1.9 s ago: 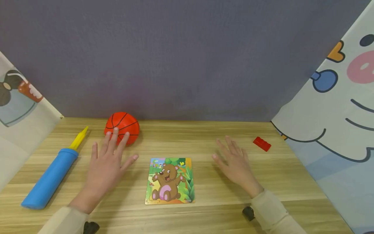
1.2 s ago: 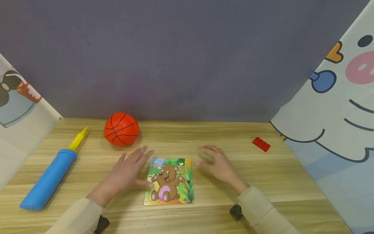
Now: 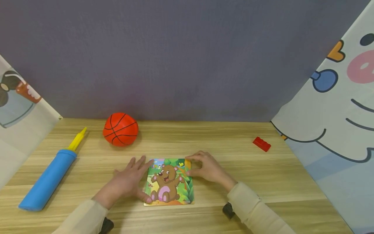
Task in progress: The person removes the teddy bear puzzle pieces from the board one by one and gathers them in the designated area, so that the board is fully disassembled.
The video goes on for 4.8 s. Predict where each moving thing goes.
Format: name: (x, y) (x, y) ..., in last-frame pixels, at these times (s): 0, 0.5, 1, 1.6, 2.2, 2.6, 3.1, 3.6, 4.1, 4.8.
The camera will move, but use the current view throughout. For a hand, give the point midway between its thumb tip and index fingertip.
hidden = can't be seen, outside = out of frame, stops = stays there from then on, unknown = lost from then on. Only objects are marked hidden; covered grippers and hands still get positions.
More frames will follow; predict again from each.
puzzle piece with yellow bird: (183, 165) (183, 165) (183, 165) (183, 165) (183, 165) (185, 163) (197, 161) (211, 161) stops
right hand: (187, 167) (186, 169) (186, 169) (186, 168) (186, 169) (188, 166) (201, 162) (216, 162) stops

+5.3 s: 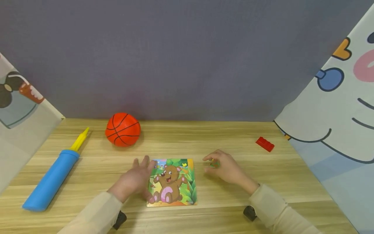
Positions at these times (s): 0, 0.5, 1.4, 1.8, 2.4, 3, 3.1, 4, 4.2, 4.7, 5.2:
puzzle piece with bear paw: (186, 180) (186, 180) (186, 180) (186, 179) (186, 178) (187, 176) (190, 174) (223, 162) (229, 162) stops
right hand: (205, 167) (190, 177) (188, 182) (189, 182) (190, 180) (192, 178) (194, 177) (230, 165) (236, 163) stops

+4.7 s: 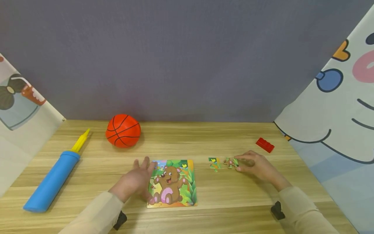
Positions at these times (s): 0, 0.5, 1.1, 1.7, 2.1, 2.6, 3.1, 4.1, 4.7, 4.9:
puzzle piece with green leaves: (188, 197) (188, 197) (188, 197) (188, 197) (188, 197) (188, 197) (188, 197) (188, 195) (190, 188) (196, 184)
right hand: (238, 164) (237, 164) (236, 163) (216, 170) (198, 178) (187, 191) (185, 194) (188, 198) (195, 189) (200, 186)

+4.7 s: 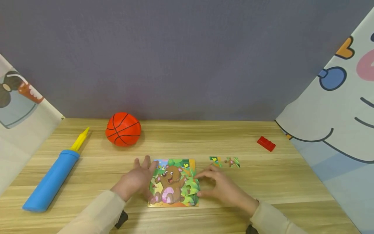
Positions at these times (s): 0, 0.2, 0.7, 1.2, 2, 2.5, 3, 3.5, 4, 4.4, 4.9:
puzzle piece with green leaves: (192, 188) (197, 184) (213, 175) (233, 166) (249, 161) stops
right hand: (196, 189) (201, 185) (217, 178) (239, 168) (254, 163) (254, 164) (253, 163) (237, 159) (208, 163) (191, 166) (180, 174)

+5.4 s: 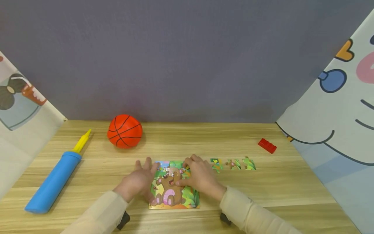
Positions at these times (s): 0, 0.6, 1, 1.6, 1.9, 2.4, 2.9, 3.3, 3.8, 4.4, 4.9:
puzzle piece with bear forehead and treetop: (175, 168) (175, 168) (176, 169) (185, 171) (196, 171) (216, 175) (222, 182) stops
right hand: (181, 178) (179, 173) (179, 174) (190, 172) (202, 172) (220, 177) (226, 184) (226, 186) (226, 185) (211, 179) (193, 179)

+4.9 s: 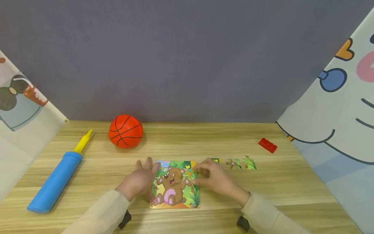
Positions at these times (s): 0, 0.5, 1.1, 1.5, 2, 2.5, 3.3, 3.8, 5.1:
puzzle piece with bear mouth and chest: (175, 183) (175, 183) (175, 183) (176, 182) (177, 179) (183, 177) (211, 173) (231, 172) (244, 181)
right hand: (193, 178) (181, 181) (181, 185) (180, 185) (181, 185) (187, 179) (214, 174) (234, 175) (248, 185)

